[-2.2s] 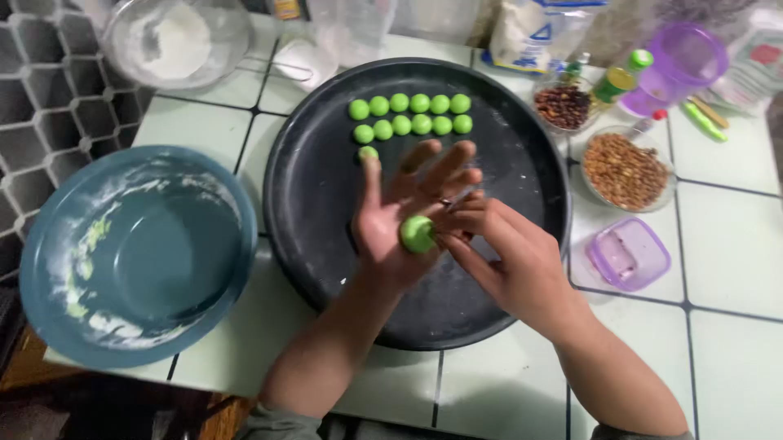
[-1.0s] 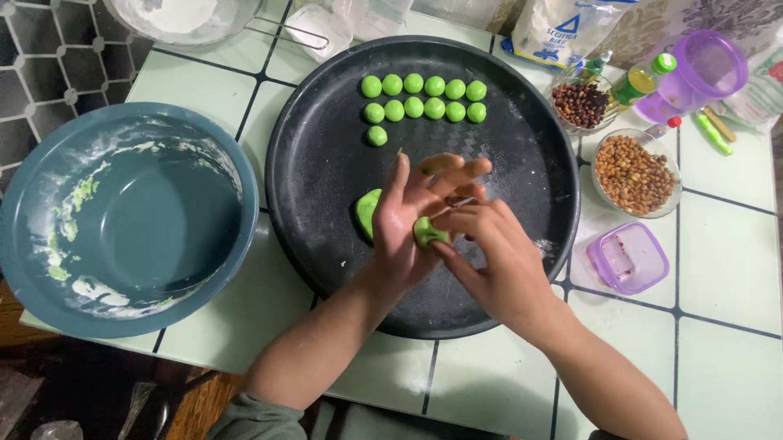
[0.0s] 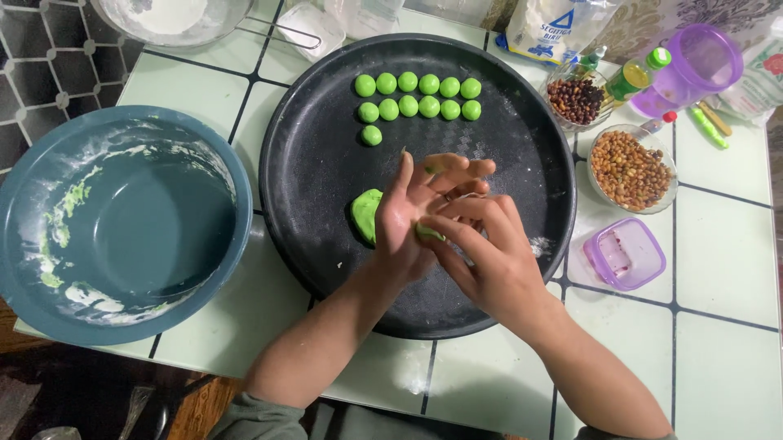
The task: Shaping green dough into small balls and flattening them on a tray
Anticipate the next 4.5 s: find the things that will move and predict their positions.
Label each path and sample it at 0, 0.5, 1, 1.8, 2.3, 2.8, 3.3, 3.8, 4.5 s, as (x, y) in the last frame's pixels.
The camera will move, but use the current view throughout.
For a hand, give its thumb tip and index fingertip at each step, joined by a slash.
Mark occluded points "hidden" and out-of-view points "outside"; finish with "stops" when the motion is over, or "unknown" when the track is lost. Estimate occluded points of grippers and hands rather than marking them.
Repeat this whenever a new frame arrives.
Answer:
small green dough piece: (427, 231) (424, 226) (426, 224) (440, 221) (447, 222) (449, 222) (452, 222) (445, 221) (442, 214)
left hand: (404, 155)/(460, 162) (398, 151)/(454, 157) (391, 145)/(446, 150) (399, 140)/(458, 143) (404, 142)/(462, 142) (407, 141)/(464, 141) (409, 140)/(468, 140) (419, 142)/(470, 148) (433, 145)/(482, 156)
right hand: (433, 233)/(426, 220) (437, 232)/(434, 219) (447, 229)/(443, 219) (463, 228)/(464, 214) (464, 229)/(476, 206) (476, 226)/(478, 218) (473, 228)/(481, 209) (463, 225)/(465, 216) (448, 223)/(447, 216)

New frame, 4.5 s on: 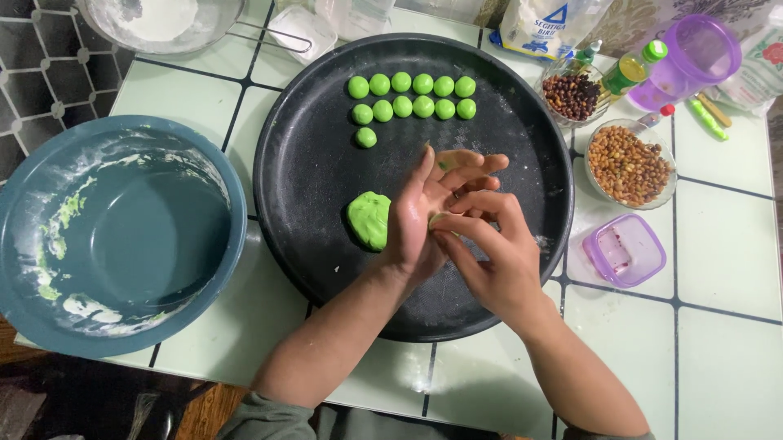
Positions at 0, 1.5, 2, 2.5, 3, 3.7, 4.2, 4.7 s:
small green dough piece: (434, 219) (435, 217) (436, 218) (444, 225) (466, 228) hidden hidden (436, 233)
left hand: (424, 149)/(474, 159) (381, 142)/(442, 134) (398, 142)/(451, 143) (417, 144)/(479, 134) (406, 139)/(468, 117) (409, 170)/(449, 134) (395, 164)/(462, 140) (392, 166)/(461, 146)
right hand: (440, 228)/(439, 221) (442, 266)/(461, 211) (444, 264)/(450, 216) (458, 250)/(459, 207) (445, 239)/(472, 201) (409, 255)/(403, 184) (391, 270)/(405, 207) (402, 223)/(431, 149)

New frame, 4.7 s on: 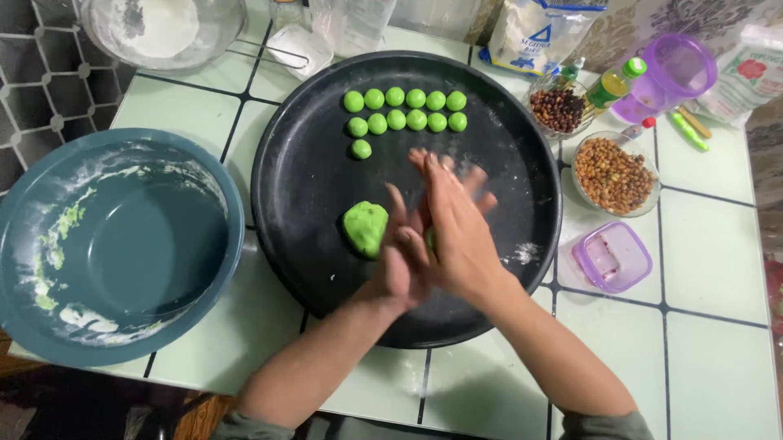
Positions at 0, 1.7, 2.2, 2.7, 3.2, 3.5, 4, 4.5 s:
left hand: (390, 176)/(456, 157) (387, 169)/(460, 153) (395, 171)/(462, 156) (370, 161)/(445, 143) (387, 171)/(472, 162) (374, 174)/(456, 151) (357, 164)/(434, 135) (371, 162)/(444, 131)
right hand: (400, 230)/(426, 159) (379, 270)/(373, 220) (404, 246)/(406, 191) (374, 265)/(375, 212) (388, 252)/(406, 171) (389, 248)/(406, 177) (378, 268)/(384, 207) (372, 268)/(388, 187)

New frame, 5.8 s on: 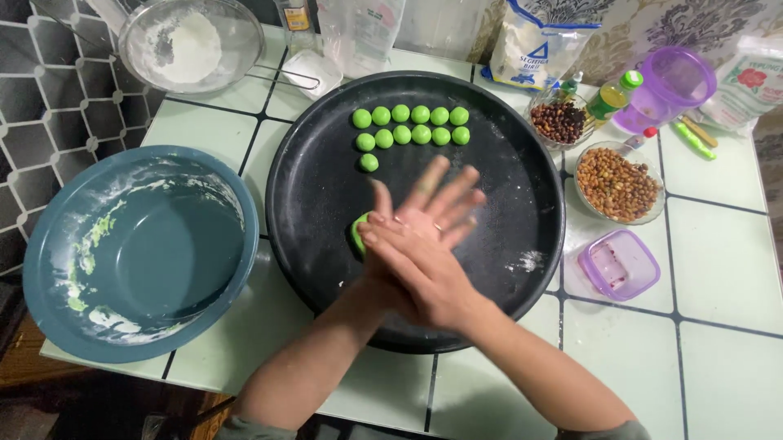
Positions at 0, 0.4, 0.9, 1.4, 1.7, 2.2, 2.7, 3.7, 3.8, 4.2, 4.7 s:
small green dough piece: hidden (422, 249) (427, 242) (431, 236) (431, 233) hidden hidden hidden hidden (423, 243) hidden
left hand: (370, 179)/(446, 158) (364, 179)/(430, 155) (389, 180)/(448, 163) (368, 170)/(436, 146) (379, 180)/(444, 160) (366, 174)/(436, 152) (382, 182)/(448, 161) (379, 187)/(451, 169) (362, 171)/(432, 145) (376, 190)/(440, 166) (367, 179)/(435, 153)
right hand: (392, 263)/(387, 208) (389, 259)/(391, 207) (375, 268)/(381, 209) (411, 226)/(433, 178) (398, 241)/(405, 184) (375, 267)/(377, 213) (389, 239)/(403, 175) (381, 262)/(391, 201) (378, 262)/(389, 203) (387, 248)/(394, 194) (387, 258)/(373, 220)

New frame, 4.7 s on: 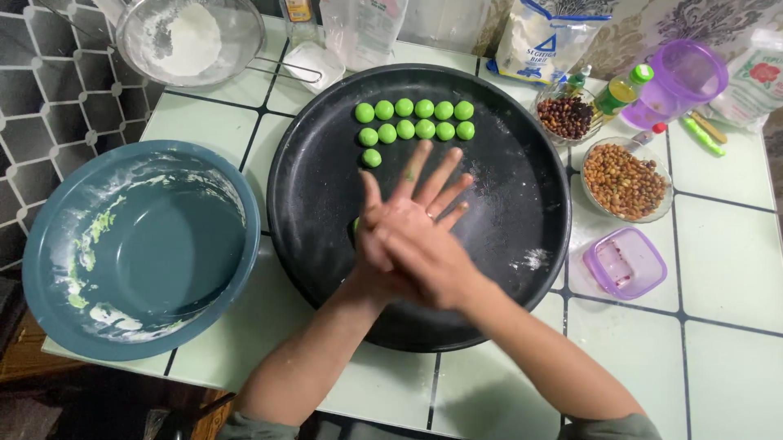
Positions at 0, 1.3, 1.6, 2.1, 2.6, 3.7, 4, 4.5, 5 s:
left hand: (371, 177)/(440, 150) (367, 176)/(438, 149) (368, 180)/(438, 153) (388, 185)/(456, 167) (361, 178)/(430, 151) (367, 169)/(435, 145) (390, 177)/(448, 161) (357, 167)/(430, 143) (393, 188)/(445, 164)
right hand: (391, 257)/(377, 218) (378, 275)/(384, 216) (375, 271)/(378, 213) (376, 261)/(386, 192) (384, 266)/(388, 203) (382, 237)/(374, 191) (377, 240)/(375, 185) (382, 259)/(372, 210) (379, 255)/(369, 209)

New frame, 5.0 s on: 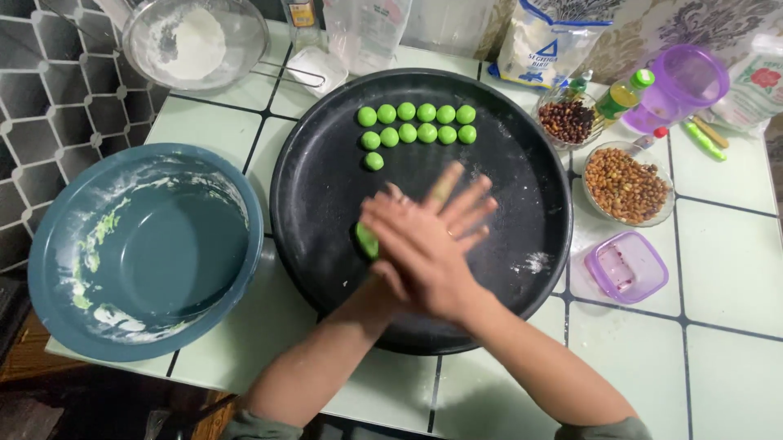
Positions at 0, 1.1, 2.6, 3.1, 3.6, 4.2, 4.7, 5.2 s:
left hand: (396, 189)/(449, 166) (375, 184)/(424, 151) (383, 206)/(435, 181) (362, 221)/(429, 194) (382, 257)/(449, 233) (399, 245)/(476, 234) (378, 209)/(442, 193) (364, 177)/(433, 155)
right hand: (383, 256)/(374, 210) (387, 263)/(375, 211) (364, 290)/(362, 241) (373, 312)/(373, 258) (369, 367)/(367, 314) (381, 337)/(389, 293) (385, 289)/(390, 232) (359, 279)/(355, 221)

